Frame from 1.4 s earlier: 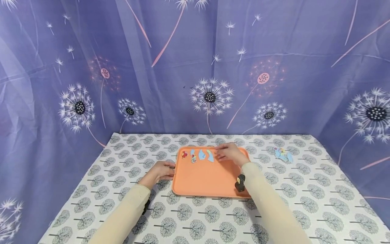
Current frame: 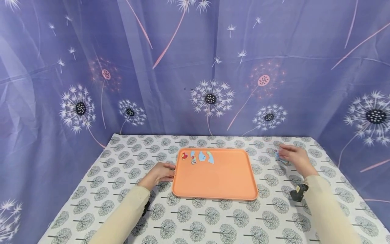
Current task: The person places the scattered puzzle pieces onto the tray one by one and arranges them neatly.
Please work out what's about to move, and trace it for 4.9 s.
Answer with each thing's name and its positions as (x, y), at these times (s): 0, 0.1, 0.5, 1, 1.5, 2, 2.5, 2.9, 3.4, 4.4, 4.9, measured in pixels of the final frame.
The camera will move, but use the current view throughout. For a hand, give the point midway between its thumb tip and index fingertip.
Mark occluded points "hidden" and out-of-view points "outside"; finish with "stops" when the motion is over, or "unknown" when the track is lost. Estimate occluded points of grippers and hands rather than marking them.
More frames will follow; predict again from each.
narrow light blue puzzle piece: (290, 159) (290, 159) (290, 159) (290, 158) (290, 157) (291, 157) (285, 154) (274, 150) (259, 147) (233, 147) (220, 151)
right hand: (281, 148) (284, 149) (295, 154) (294, 158) (293, 159) (296, 155) (287, 151) (278, 148) (263, 145) (236, 145) (224, 149)

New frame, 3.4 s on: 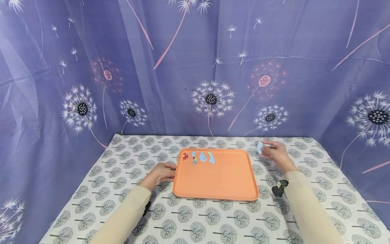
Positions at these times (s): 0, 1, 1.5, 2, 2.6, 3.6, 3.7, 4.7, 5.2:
narrow light blue puzzle piece: (260, 148) (233, 148) (221, 152) (218, 155) stops
right hand: (264, 146) (237, 146) (225, 149) (222, 152) (221, 154) (227, 150) (229, 149) (278, 145) (288, 152)

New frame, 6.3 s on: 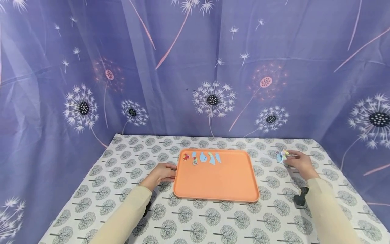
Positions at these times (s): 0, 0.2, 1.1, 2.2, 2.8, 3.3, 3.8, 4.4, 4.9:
blue puzzle piece with yellow and red top: (285, 157) (285, 157) (267, 154) (235, 154) (228, 158) stops
right hand: (288, 156) (288, 155) (272, 150) (238, 150) (231, 155) (230, 156) (230, 157) (242, 149) (265, 147)

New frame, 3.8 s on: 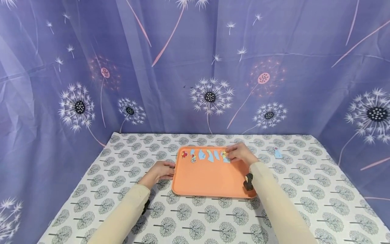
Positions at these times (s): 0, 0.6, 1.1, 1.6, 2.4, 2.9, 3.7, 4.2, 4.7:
blue puzzle piece with purple tip: (278, 153) (278, 153) (278, 153) (278, 153) (278, 153) (278, 151) (263, 150) (253, 151) (243, 153)
right hand: (228, 154) (241, 146) (263, 144) (282, 145) (281, 152) (283, 150) (268, 148) (258, 148) (249, 151)

